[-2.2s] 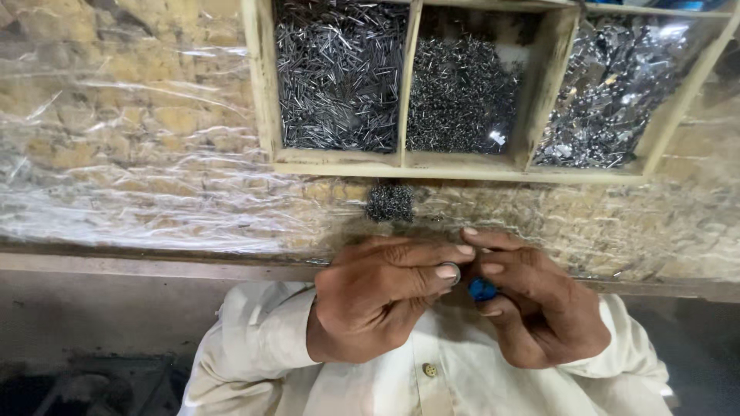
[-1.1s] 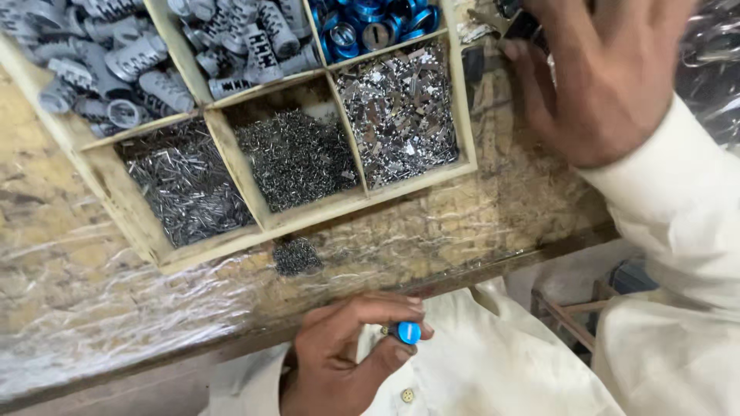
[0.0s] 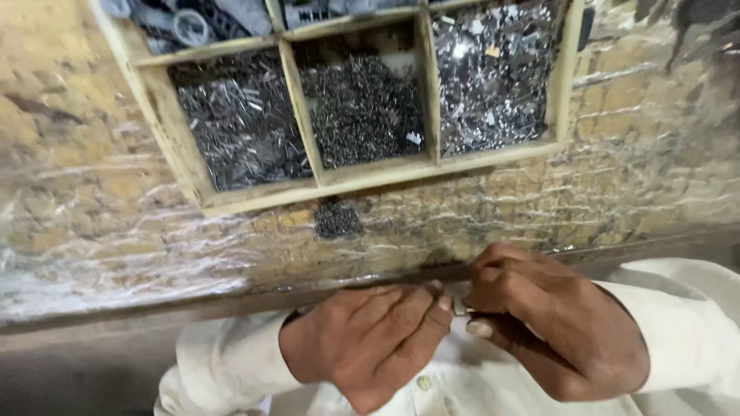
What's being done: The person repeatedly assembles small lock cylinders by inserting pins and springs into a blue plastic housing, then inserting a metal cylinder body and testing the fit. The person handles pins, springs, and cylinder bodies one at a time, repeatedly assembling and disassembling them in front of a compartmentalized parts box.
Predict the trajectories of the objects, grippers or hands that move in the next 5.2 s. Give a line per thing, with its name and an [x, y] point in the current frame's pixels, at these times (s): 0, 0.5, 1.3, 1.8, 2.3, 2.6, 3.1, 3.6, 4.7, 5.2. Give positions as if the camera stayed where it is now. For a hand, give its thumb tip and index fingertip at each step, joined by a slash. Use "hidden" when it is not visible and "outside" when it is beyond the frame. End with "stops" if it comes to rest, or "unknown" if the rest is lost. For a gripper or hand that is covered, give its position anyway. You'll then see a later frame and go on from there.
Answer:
tiny metal lock plate: hidden hidden hidden hidden [433, 368] [386, 357] [403, 347] [408, 321] [388, 326] [411, 320]
left hand: [427, 313]/[434, 295] [447, 322]/[411, 259] [443, 318]/[420, 271] [442, 317]/[419, 271] [416, 362]/[423, 343] [409, 345]/[395, 331] [384, 348]/[396, 342] [396, 315]/[400, 311] [386, 321]/[392, 314] [398, 319]/[403, 313]
right hand: [493, 322]/[492, 310] [611, 170]/[590, 117] [560, 149]/[550, 127] [561, 139]/[555, 131] [476, 307]/[457, 316] [459, 251]/[436, 223] [514, 239]/[519, 229] [464, 247]/[447, 222] [487, 240]/[499, 213] [458, 220]/[454, 204]

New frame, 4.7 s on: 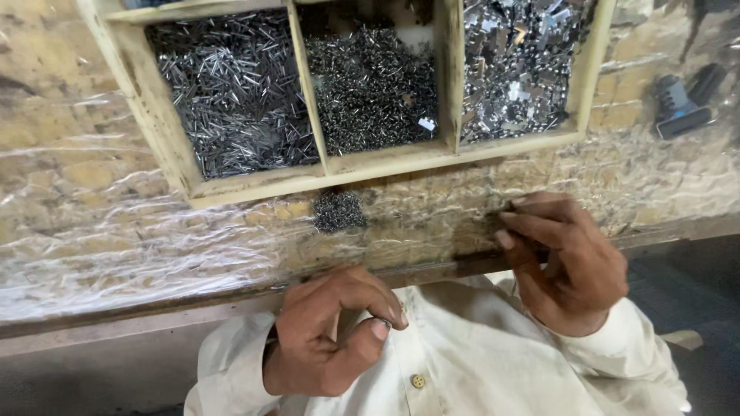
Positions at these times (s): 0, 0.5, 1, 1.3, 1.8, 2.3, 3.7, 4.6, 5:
tiny metal lock plate: [385, 322] [408, 316] [411, 305] [439, 293] [442, 294] hidden [397, 286] [428, 283] [418, 284]
left hand: [383, 318]/[389, 310] [395, 315]/[400, 309] [404, 312]/[405, 302] [432, 300]/[421, 287] [425, 303]/[426, 290] [406, 302]/[403, 293] [392, 286]/[398, 277] [419, 292]/[418, 282] [413, 289]/[412, 279]
right hand: [483, 232]/[498, 205] [453, 212]/[452, 195] [484, 287]/[478, 284] [470, 298]/[464, 290] [467, 291]/[465, 283] [419, 281]/[414, 260] [506, 261]/[512, 251] [431, 276]/[450, 266] [441, 286]/[432, 276]

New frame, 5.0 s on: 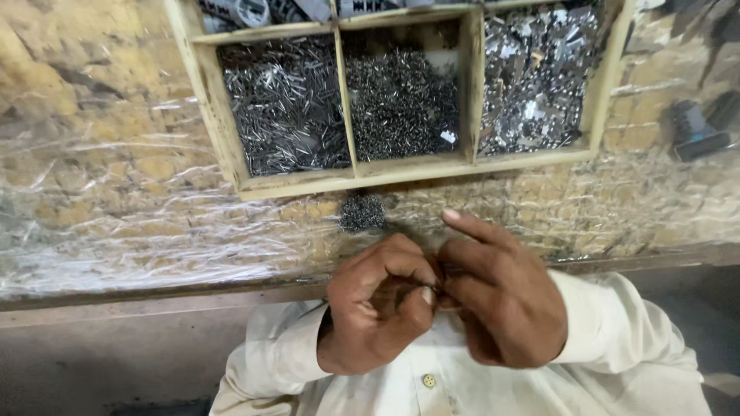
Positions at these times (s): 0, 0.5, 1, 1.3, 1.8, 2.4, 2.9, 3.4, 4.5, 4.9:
gray lock cylinder body: hidden hidden [407, 258] [455, 296] [466, 326] hidden hidden hidden hidden hidden
blue lock cap: hidden hidden hidden hidden hidden hidden hidden [491, 226] [449, 301] [478, 363]
tiny metal lock plate: [435, 290] [427, 279] [420, 306] [425, 315] hidden hidden hidden hidden hidden hidden
left hand: [429, 294]/[429, 284] [414, 278]/[419, 270] [415, 301]/[422, 293] [413, 313]/[417, 311] [434, 340]/[423, 331] [483, 297]/[457, 290] [454, 303]/[450, 303] [433, 327]/[433, 315] [405, 303]/[388, 277] [490, 370]/[496, 332]
right hand: [456, 294]/[449, 282] [506, 76]/[464, 31] [404, 274]/[370, 243] [478, 285]/[462, 264] [490, 315]/[471, 283] [436, 307]/[442, 282] outside [528, 242]/[525, 219] [442, 317]/[458, 281] [483, 342]/[502, 338]

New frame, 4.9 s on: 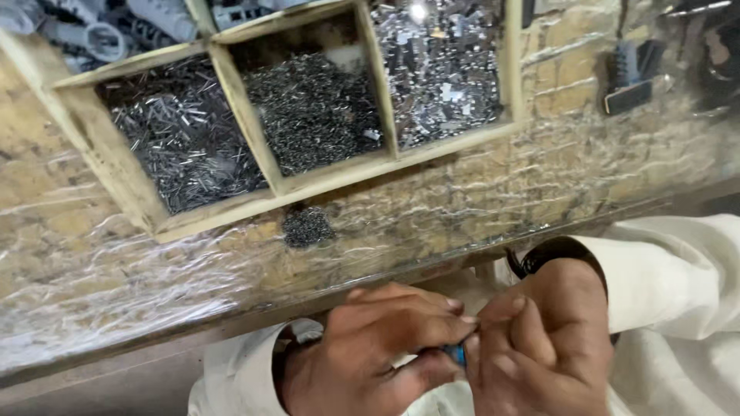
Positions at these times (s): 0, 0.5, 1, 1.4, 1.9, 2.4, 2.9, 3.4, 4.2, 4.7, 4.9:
gray lock cylinder body: hidden [396, 321] [387, 295] [390, 290] hidden hidden hidden hidden hidden hidden hidden
blue lock cap: [456, 354] [415, 322] [402, 295] [405, 291] [397, 301] [528, 95] stops
black-headed keys on a ring: hidden hidden hidden [680, 97] [425, 298] [558, 77] stops
tiny metal lock plate: hidden hidden hidden hidden hidden hidden hidden [418, 332] [369, 312] [427, 290] [423, 293]
left hand: [466, 359]/[463, 320] [422, 322]/[421, 293] [411, 306]/[400, 280] [412, 298]/[403, 273] [400, 297]/[385, 272] [424, 307]/[387, 247] [423, 311]/[396, 265] [405, 337]/[409, 322] [373, 303]/[371, 297] [414, 303]/[409, 296] [424, 301]/[423, 296]
right hand: [459, 330]/[478, 322] [512, 143]/[496, 87] [629, 115]/[639, 83] [568, 108]/[601, 56] [467, 293]/[463, 274] [526, 180]/[495, 141] [527, 128]/[509, 108] [446, 319]/[443, 310] [422, 245]/[415, 245] [458, 280]/[456, 277] [451, 281]/[449, 278]

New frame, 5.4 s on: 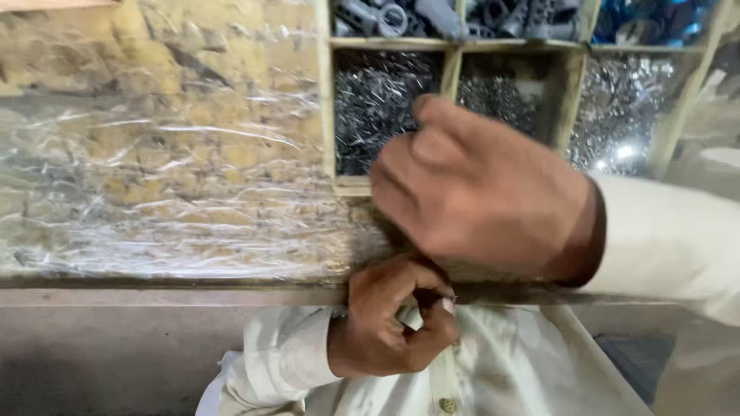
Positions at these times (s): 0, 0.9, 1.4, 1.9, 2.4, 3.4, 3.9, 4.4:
tiny metal lock plate: [452, 300] [475, 305] [491, 314] [484, 315] [465, 307] [452, 320] hidden hidden
left hand: [445, 313]/[438, 306] [467, 301]/[469, 293] [480, 314]/[478, 304] [473, 314]/[473, 304] [459, 300]/[464, 296] [447, 313]/[453, 302] [457, 302]/[460, 296] [465, 317]/[470, 308]
right hand: [434, 197]/[414, 172] [535, 303]/[542, 298] [516, 320]/[520, 318] [500, 316]/[513, 310] [557, 163]/[570, 121] [584, 308]/[592, 288] [597, 165]/[616, 103] [575, 110]/[582, 98]

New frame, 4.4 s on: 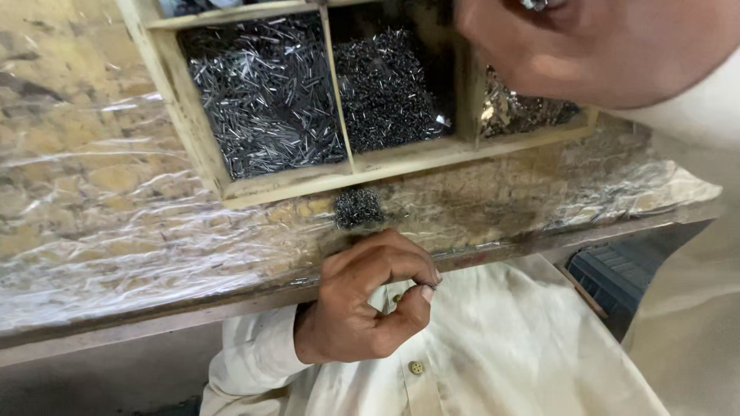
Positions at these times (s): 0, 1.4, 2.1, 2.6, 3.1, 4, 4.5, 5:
gray lock cylinder body: hidden hidden [444, 282] [446, 304] [446, 299] hidden hidden [411, 269]
blue lock cap: hidden hidden hidden hidden hidden hidden outside [461, 260]
tiny metal lock plate: hidden [416, 294] [434, 295] hidden hidden hidden hidden hidden
left hand: [422, 286]/[424, 277] [409, 287]/[406, 279] [422, 297]/[418, 293] [426, 310]/[415, 305] [423, 313]/[414, 306] [426, 312]/[426, 304] [439, 279]/[436, 276] [407, 283]/[399, 283]
right hand: [509, 41]/[515, 25] [527, 249]/[525, 237] [457, 273]/[450, 248] [469, 298]/[450, 273] [470, 287]/[457, 267] [523, 150]/[539, 101] outside [480, 271]/[466, 246]

